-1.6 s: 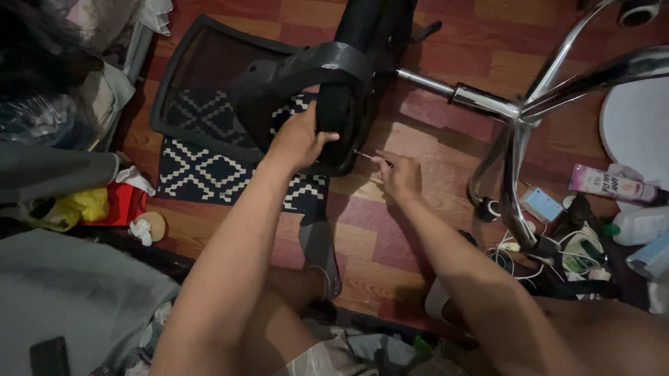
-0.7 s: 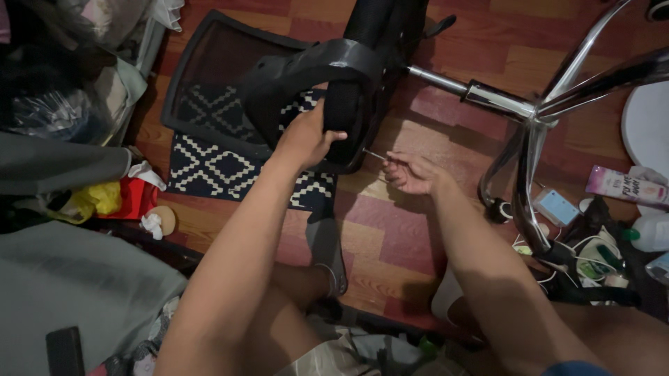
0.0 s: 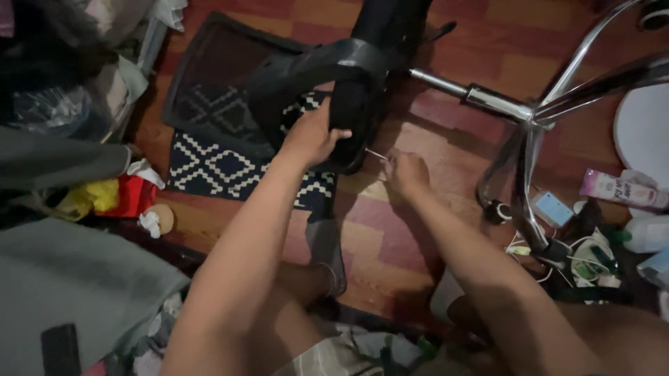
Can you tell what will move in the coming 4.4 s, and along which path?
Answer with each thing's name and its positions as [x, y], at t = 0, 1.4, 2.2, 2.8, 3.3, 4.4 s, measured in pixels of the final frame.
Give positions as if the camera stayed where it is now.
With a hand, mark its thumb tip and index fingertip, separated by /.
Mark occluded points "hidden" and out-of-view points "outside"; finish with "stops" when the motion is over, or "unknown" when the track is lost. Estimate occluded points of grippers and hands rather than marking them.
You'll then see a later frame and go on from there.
small metal hex key: [378, 156] [412, 161] [381, 154] stops
right hand: [385, 162]/[389, 161] [418, 177]/[412, 160] [383, 160]/[378, 149] [377, 156]/[377, 155] stops

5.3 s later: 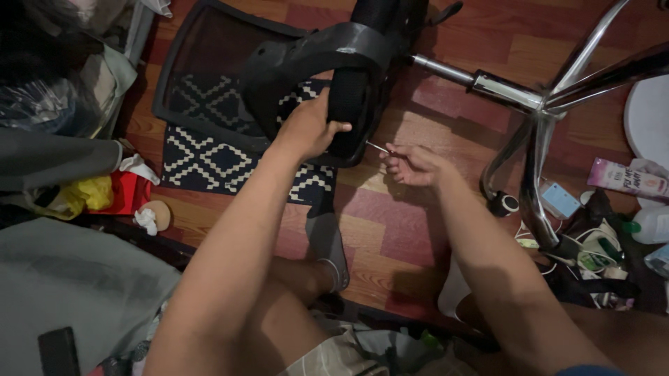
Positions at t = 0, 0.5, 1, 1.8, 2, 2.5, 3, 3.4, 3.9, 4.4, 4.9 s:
right hand: [386, 143]/[382, 156] [385, 157]/[383, 153] [387, 146]/[383, 153] [386, 150]/[383, 149] [400, 135]/[382, 146] [395, 145]/[388, 158] [388, 154]/[394, 149] [388, 146]/[383, 156] [390, 146]/[390, 155] [392, 135]/[383, 149] [393, 148]/[385, 155]

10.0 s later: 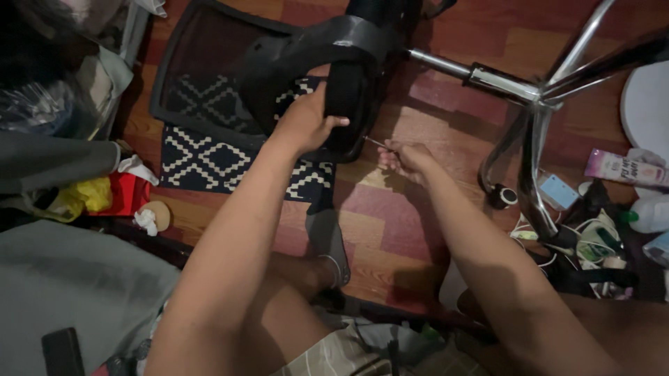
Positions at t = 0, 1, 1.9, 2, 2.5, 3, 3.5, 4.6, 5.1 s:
right hand: [387, 140]/[381, 149] [388, 140]/[387, 130] [393, 137]/[396, 147] [389, 141]/[392, 149] [388, 151]/[396, 148] [388, 144]/[384, 164] [395, 142]/[387, 141] [385, 152]/[392, 147] [388, 143]/[380, 152]

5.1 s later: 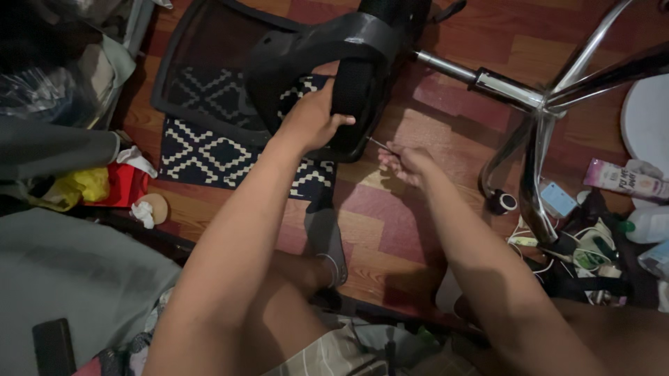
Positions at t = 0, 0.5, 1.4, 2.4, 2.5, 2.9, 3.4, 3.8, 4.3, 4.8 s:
small metal hex key: [380, 144] [383, 140] [374, 151] [377, 150] [375, 151] [372, 153] [374, 154] [379, 155] [390, 150] [451, 128]
left hand: [351, 119]/[339, 82] [350, 120]/[339, 89] [354, 120]/[327, 87] [354, 159]/[335, 134] [354, 159]/[337, 133] [355, 161]/[336, 133] [354, 161]/[339, 133] [354, 161]/[336, 133] [359, 165]/[334, 152] [419, 134]/[416, 126]
right hand: [392, 143]/[383, 152] [393, 139]/[392, 146] [379, 154]/[374, 156] [372, 148]/[377, 151] [372, 153]/[378, 154] [372, 149]/[368, 160] [372, 149]/[369, 154] [377, 155]/[381, 154] [391, 151]/[391, 155] [440, 137]/[445, 125]

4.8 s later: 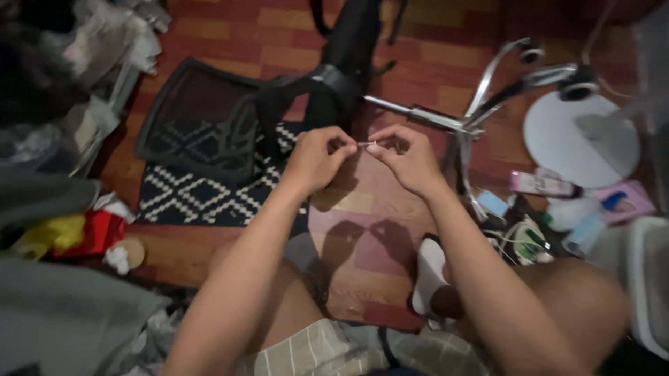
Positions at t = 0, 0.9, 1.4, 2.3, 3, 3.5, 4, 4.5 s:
black plastic chair armrest: [308, 92] [308, 92] [308, 92] [308, 92] [305, 103] [302, 111] [310, 129] [320, 148]
small metal hex key: [376, 143] hidden hidden [508, 161] [351, 94] [349, 109] [348, 124] [347, 138]
left hand: [353, 147]/[351, 143] [457, 153]/[454, 145] [462, 180]/[476, 156] [460, 184]/[470, 151] [289, 125]/[283, 121] [306, 117]/[301, 104] [313, 110]/[310, 118] [310, 108]/[314, 123]
right hand: [370, 149]/[373, 142] [514, 137]/[514, 134] [491, 188]/[488, 191] [510, 163]/[493, 154] [339, 118]/[347, 91] [323, 120]/[338, 101] [312, 116]/[326, 106] [336, 156]/[349, 146]

